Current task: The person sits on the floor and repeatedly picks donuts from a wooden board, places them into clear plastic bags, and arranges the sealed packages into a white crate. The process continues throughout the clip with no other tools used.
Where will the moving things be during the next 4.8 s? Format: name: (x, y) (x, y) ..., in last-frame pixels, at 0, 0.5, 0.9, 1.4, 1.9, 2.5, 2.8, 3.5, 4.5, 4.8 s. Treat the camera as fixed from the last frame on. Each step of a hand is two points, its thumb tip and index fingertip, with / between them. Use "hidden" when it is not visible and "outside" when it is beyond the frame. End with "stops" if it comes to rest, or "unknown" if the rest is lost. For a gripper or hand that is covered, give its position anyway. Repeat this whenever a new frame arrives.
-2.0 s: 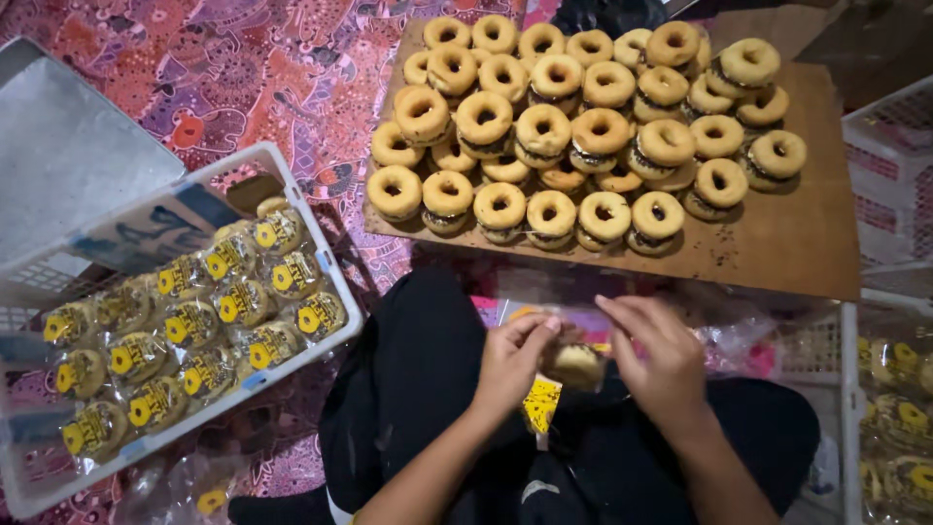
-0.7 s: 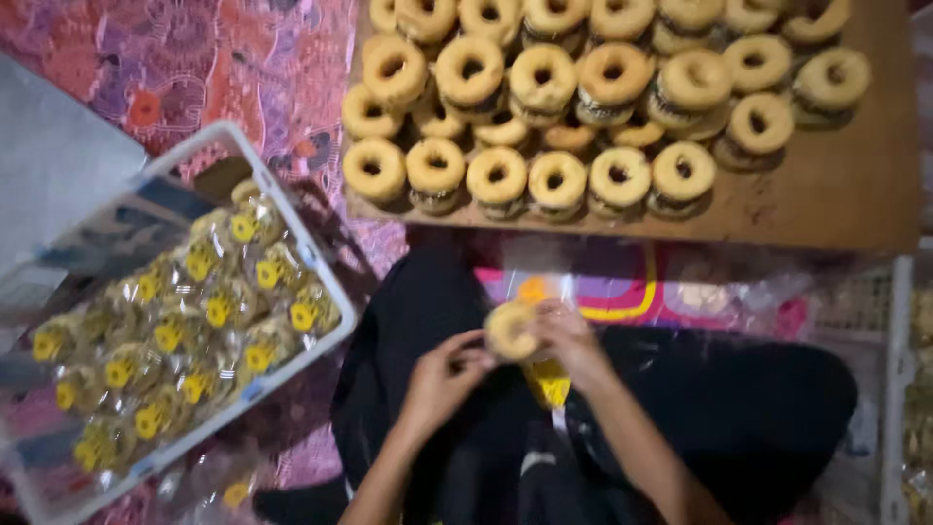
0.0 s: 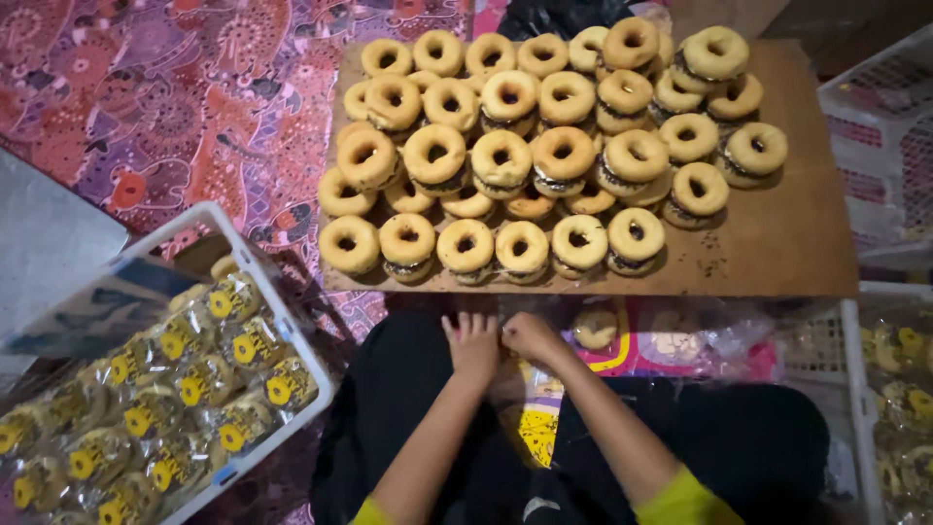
chocolate sprinkle donut: (636, 233) (643, 232) (592, 392) (576, 394) (571, 379) outside (585, 516) (536, 504) (584, 338) (603, 336)
clear plastic bag with yellow label: (504, 365) (519, 347) (553, 365) (559, 392) (575, 401) outside outside (536, 507) (584, 338) (603, 336)
left hand: (503, 339)/(490, 310) (459, 312)/(491, 307) (490, 299)/(529, 280) (504, 323)/(512, 286) (573, 362)/(559, 316) (580, 463)/(596, 456) (582, 418)/(590, 414) (527, 421)/(538, 408) (489, 357)/(490, 326) (497, 347)/(503, 320)
right hand: (501, 335)/(505, 339) (644, 257)/(654, 238) (636, 384)/(594, 361) (613, 386)/(598, 341) (604, 392)/(637, 340) (629, 429)/(627, 407) (620, 427)/(613, 398) (540, 445)/(543, 437) (564, 334)/(581, 310) (510, 344)/(514, 342)

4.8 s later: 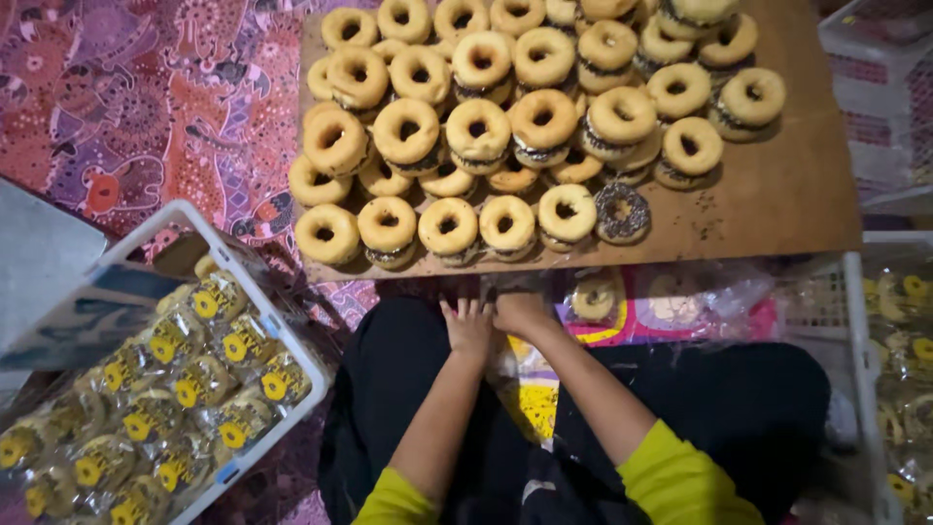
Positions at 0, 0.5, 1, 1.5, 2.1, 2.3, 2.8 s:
chocolate sprinkle donut: (621, 213) (621, 213) (567, 356) (581, 383) (549, 455) (536, 483) (431, 387)
clear plastic bag with yellow label: (503, 343) (488, 314) (543, 333) (573, 366) (547, 440) (538, 467) (434, 386)
left hand: (489, 318)/(492, 290) (443, 291)/(471, 279) (492, 316)/(517, 301) (548, 350)/(548, 331) (590, 500)/(588, 496) (492, 431)/(546, 402) (419, 411)/(406, 395)
right hand: (500, 315)/(505, 312) (589, 244)/(650, 184) (570, 389)/(680, 319) (604, 361)/(600, 343) (629, 448)/(602, 372) (537, 463)/(535, 444) (463, 374)/(463, 370)

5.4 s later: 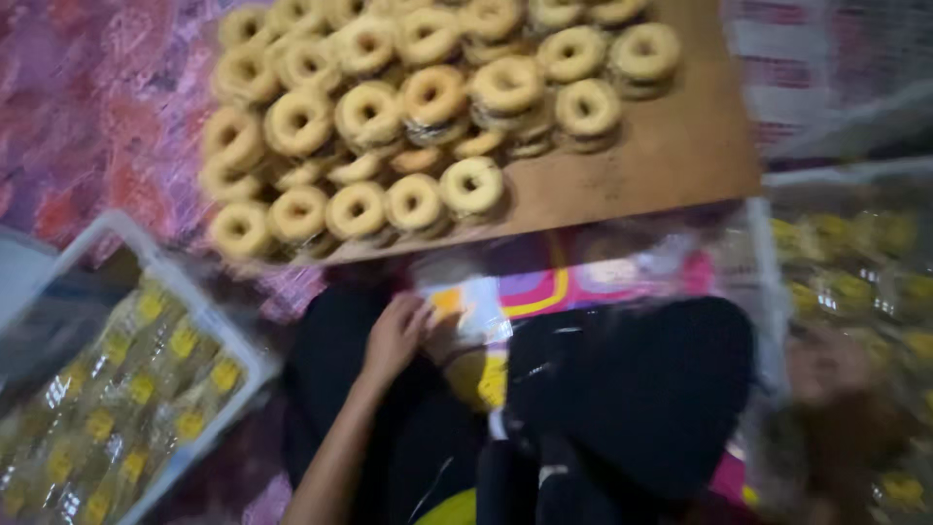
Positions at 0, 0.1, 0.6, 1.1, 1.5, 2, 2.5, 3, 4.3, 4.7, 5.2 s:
chocolate sprinkle donut: (471, 185) (471, 185) (471, 185) (471, 185) (500, 246) (474, 305) (499, 374) (494, 412) (526, 267) stops
clear plastic bag with yellow label: hidden hidden (443, 318) (407, 308) (423, 294) (476, 295) (501, 357) (498, 404) (526, 267) stops
chocolate sprinkle donut: (472, 213) (472, 213) (472, 213) (472, 213) (472, 213) (472, 213) (472, 213) (472, 213) (472, 213) (472, 213) (461, 236)
clear plastic bag with yellow label: hidden hidden hidden hidden hidden hidden hidden hidden (441, 316) (417, 308) (370, 293)
left hand: (422, 316)/(419, 310) (427, 304)/(414, 289) (436, 331)/(425, 289) (348, 282)/(384, 273) (363, 270)/(394, 261) (472, 308)/(462, 275) (460, 348)/(484, 338) (456, 411)/(486, 408) (440, 325)/(422, 283) (403, 293)/(388, 276) (360, 281)/(389, 265)
right hand: (860, 355)/(877, 336) (605, 315)/(606, 297) (427, 286)/(432, 266) (432, 314)/(420, 296) (506, 258)/(493, 241) (502, 351)/(512, 285) (513, 357)/(491, 333) (483, 447)/(463, 400) (426, 295)/(430, 280) (436, 343)/(423, 303) (456, 273)/(517, 186)

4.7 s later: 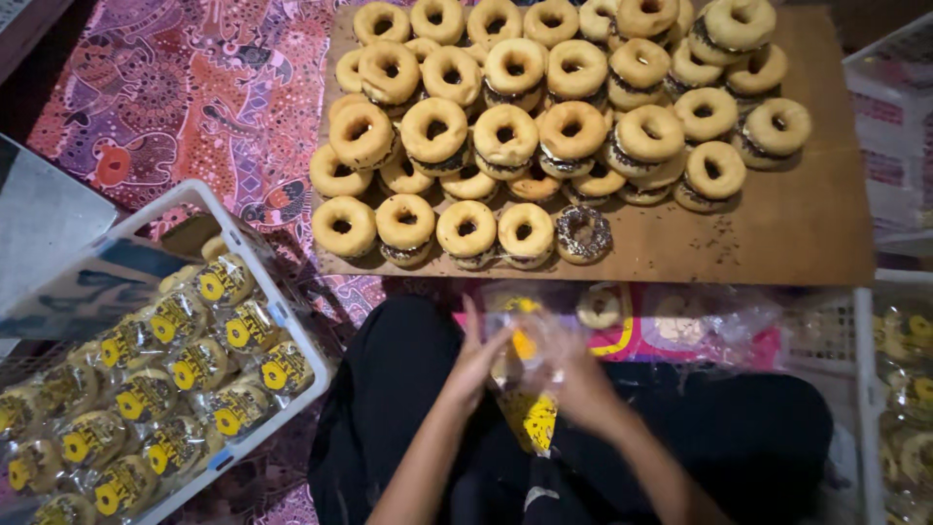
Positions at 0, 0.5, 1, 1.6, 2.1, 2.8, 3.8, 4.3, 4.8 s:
chocolate sprinkle donut: (583, 233) (608, 288) (562, 358) (606, 441) (526, 434) (439, 427) (612, 307) stops
clear plastic bag with yellow label: (520, 343) (487, 328) (554, 350) (609, 437) (610, 445) (439, 428) (612, 307) stops
chocolate sprinkle donut: (466, 229) (466, 229) (466, 229) (466, 229) (466, 229) (466, 229) (466, 229) (472, 229) (542, 379)
clear plastic bag with yellow label: hidden hidden hidden hidden hidden hidden (505, 330) (420, 306) (521, 337)
left hand: (501, 324)/(478, 301) (476, 308)/(503, 297) (567, 349)/(577, 344) (591, 392)/(602, 377) outside/(637, 516) (419, 453)/(409, 443) (503, 319)/(476, 289) (380, 303)/(413, 280) (530, 345)/(528, 314)
right hand: (537, 383)/(528, 339) (601, 325)/(679, 248) (575, 416)/(662, 335) (645, 394)/(647, 377) (655, 486)/(627, 411) (467, 420)/(468, 421) (500, 319)/(506, 320) (490, 252)/(487, 234) (570, 383)/(549, 350)

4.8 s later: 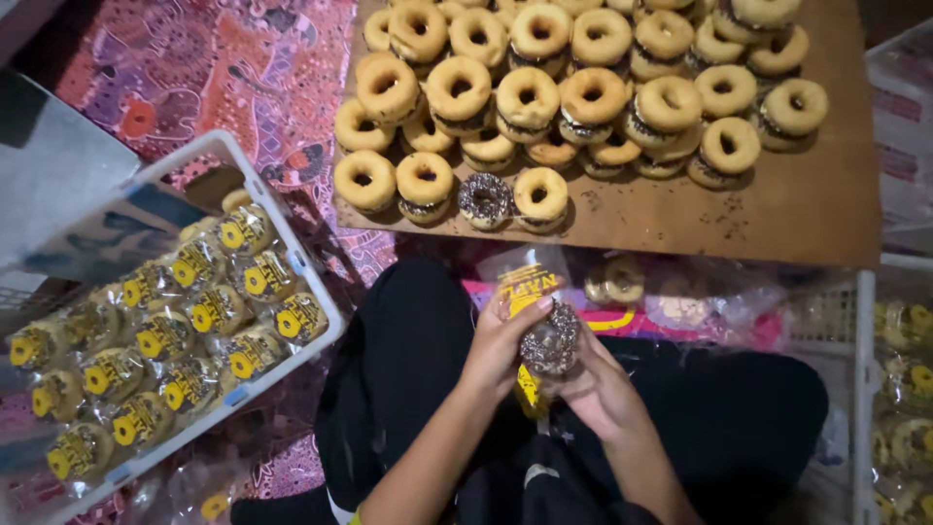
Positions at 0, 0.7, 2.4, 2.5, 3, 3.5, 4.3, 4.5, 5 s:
chocolate sprinkle donut: (622, 277) (622, 277) hidden hidden outside outside hidden hidden hidden
clear plastic bag with yellow label: (622, 277) (622, 277) hidden hidden outside outside hidden hidden hidden
chocolate sprinkle donut: (551, 341) (598, 441) (570, 303) (551, 312) outside outside hidden hidden hidden
clear plastic bag with yellow label: (534, 299) (593, 427) (572, 303) (552, 314) outside outside hidden hidden hidden
left hand: (544, 302)/(543, 276) (589, 376)/(606, 380) (574, 309)/(569, 306) (556, 316)/(544, 303) (671, 483)/outside (542, 327)/(534, 313) (507, 347)/(502, 333) (486, 318)/(483, 297) (512, 326)/(506, 285)
right hand: (578, 347)/(559, 318) (612, 398)/(605, 374) (595, 322)/(593, 297) (630, 317)/(609, 309) outside outside outside (875, 432)/(894, 418) (511, 295)/(512, 280)

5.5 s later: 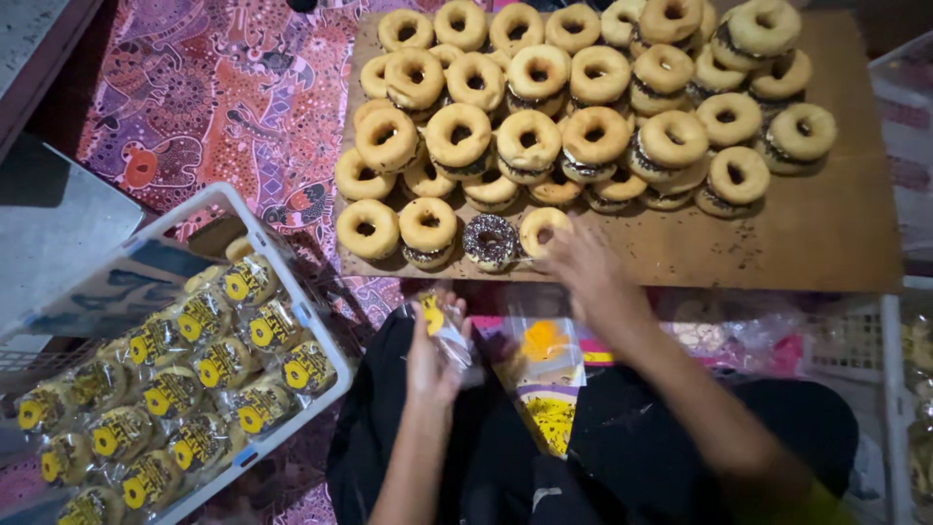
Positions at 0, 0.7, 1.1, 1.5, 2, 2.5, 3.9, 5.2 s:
chocolate sprinkle donut: (545, 233) (588, 383) (616, 366) (600, 369) (620, 436) (648, 506) (578, 313) hidden
clear plastic bag with yellow label: (445, 328) (563, 312) (607, 340) (594, 356) (624, 433) (649, 503) (578, 313) hidden
chocolate sprinkle donut: (542, 260) (542, 260) (542, 260) (542, 260) (542, 260) (542, 260) (542, 260) (582, 342)
clear plastic bag with yellow label: hidden hidden hidden hidden hidden hidden (521, 348) (472, 321)
left hand: (419, 306)/(447, 297) (539, 320)/(565, 308) (585, 359)/(598, 345) (572, 367)/(591, 357) (615, 403)/(620, 379) (641, 457)/(646, 452) (507, 360)/(490, 320) (436, 303)/(465, 280)
right hand: (567, 291)/(536, 263) (629, 383)/(601, 355) (661, 394)/(634, 350) (633, 382)/(633, 349) (658, 393)/(660, 388) (664, 464)/(656, 437) (584, 316)/(604, 316) (576, 373)/(663, 281)

